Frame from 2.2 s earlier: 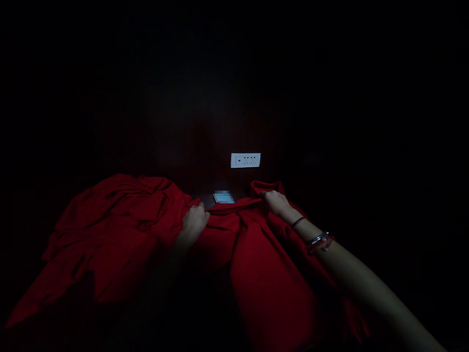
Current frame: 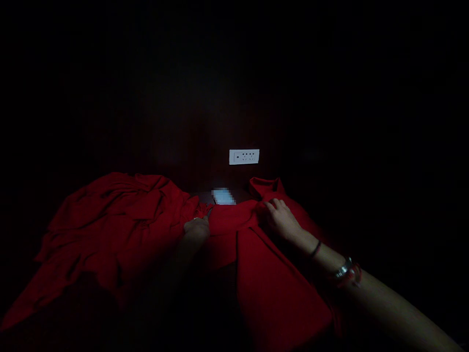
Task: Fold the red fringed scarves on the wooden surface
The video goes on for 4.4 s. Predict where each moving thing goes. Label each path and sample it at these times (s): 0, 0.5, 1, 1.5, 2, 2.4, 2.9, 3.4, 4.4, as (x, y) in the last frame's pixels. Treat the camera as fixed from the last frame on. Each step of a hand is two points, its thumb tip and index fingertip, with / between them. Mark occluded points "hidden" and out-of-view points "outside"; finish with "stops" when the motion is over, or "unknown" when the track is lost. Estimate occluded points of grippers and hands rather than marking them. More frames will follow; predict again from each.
red fringed scarf: (242, 244) (246, 244) (250, 237) (253, 247) (242, 250) (244, 245) (242, 238) (236, 234) (238, 232)
left hand: (204, 227)/(207, 223) (91, 195)/(81, 185) (170, 241)/(180, 237) (238, 226)/(240, 218) (207, 201)/(207, 201) (228, 201)/(230, 205) (213, 215)/(213, 200) (201, 215)/(200, 200) (215, 205)/(218, 186)
right hand: (267, 216)/(263, 207) (275, 240)/(267, 239) (280, 229)/(270, 225) (268, 233)/(258, 231) (251, 238)/(239, 229) (261, 232)/(254, 235) (254, 228)/(250, 219) (246, 215)/(242, 213) (226, 204)/(218, 189)

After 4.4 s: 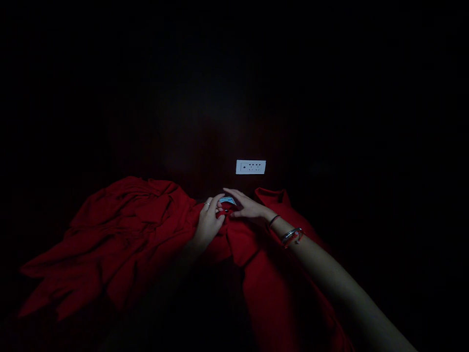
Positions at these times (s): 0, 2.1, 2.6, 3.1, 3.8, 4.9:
red fringed scarf: (240, 242) (250, 256) (247, 256) (239, 257) (246, 250) (229, 240)
left hand: (219, 213)/(224, 195) (232, 229)/(229, 225) (169, 268)/(183, 257) (198, 256)/(204, 248) (242, 239)/(238, 221) (218, 283)/(220, 254)
right hand: (231, 213)/(224, 198) (278, 216)/(263, 204) (271, 197)/(265, 194) (271, 225)/(264, 211) (289, 241)/(283, 212) (254, 241)/(244, 231)

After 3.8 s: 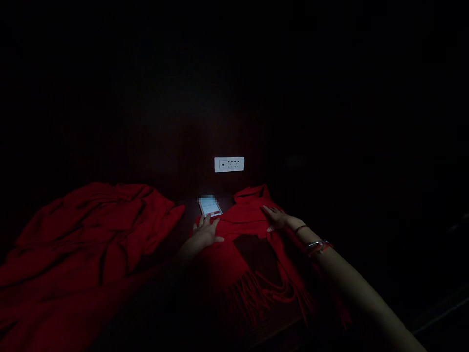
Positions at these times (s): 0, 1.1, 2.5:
red fringed scarf: (227, 246) (208, 239) (207, 243)
left hand: (221, 236)/(218, 219) (198, 283)/(200, 254) (151, 280)/(153, 278)
right hand: (267, 232)/(262, 206) (233, 236)/(223, 228) (250, 237)/(250, 240)

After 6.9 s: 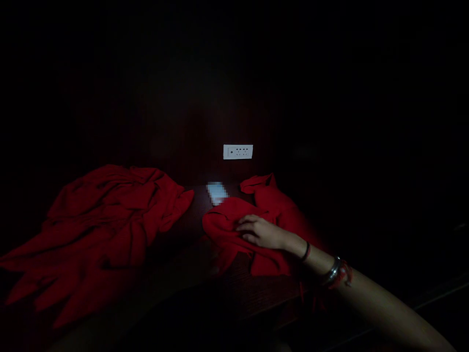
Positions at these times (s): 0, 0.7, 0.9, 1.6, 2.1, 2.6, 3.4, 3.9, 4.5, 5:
red fringed scarf: (231, 233) (221, 235) (218, 238) (192, 229) (179, 238) (220, 236) (231, 230) (229, 224) (236, 225) (239, 222)
right hand: (247, 237)/(236, 233) (227, 257)/(218, 247) (227, 243)/(223, 242) (245, 223)/(233, 220) (240, 239)/(231, 242) (248, 237)/(242, 226) (257, 211)/(255, 206) (253, 203)/(253, 197) (264, 236)/(258, 224) (273, 209)/(266, 209)

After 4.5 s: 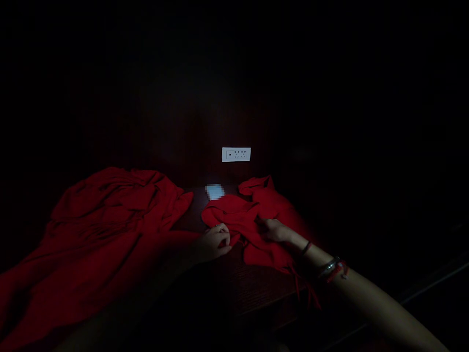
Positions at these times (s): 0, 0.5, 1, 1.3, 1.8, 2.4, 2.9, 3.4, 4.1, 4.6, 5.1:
red fringed scarf: (234, 225) (237, 222) (236, 226) (232, 222) (235, 223) (233, 224) (229, 232) (231, 226) (228, 230) (231, 232) (238, 234)
left hand: (228, 242)/(226, 242) (218, 222)/(221, 225) (222, 239)/(230, 229) (218, 234)/(225, 226) (216, 234)/(223, 227) (212, 236)/(219, 229) (214, 239)/(211, 227) (217, 244)/(217, 239) unknown
right hand: (261, 236)/(256, 224) (270, 209)/(263, 209) (265, 251)/(259, 236) (275, 228)/(269, 228) (272, 258)/(263, 238) (290, 243)/(279, 244) (240, 245)/(235, 238) (251, 214)/(257, 218) (245, 220)/(247, 225) (247, 225)/(243, 227) (251, 215)/(244, 215)

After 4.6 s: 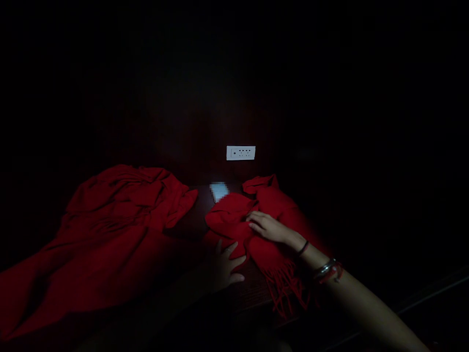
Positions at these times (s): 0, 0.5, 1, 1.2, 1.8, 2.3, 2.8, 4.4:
left hand: (244, 281)/(247, 257) (233, 240)/(236, 230) (234, 250)/(231, 225) (234, 248)/(231, 224) (235, 282)/(243, 259) (239, 278)/(245, 258) (240, 257)/(245, 236) (233, 209)/(236, 210)
right hand: (251, 223)/(247, 225) (255, 213)/(248, 213) unknown

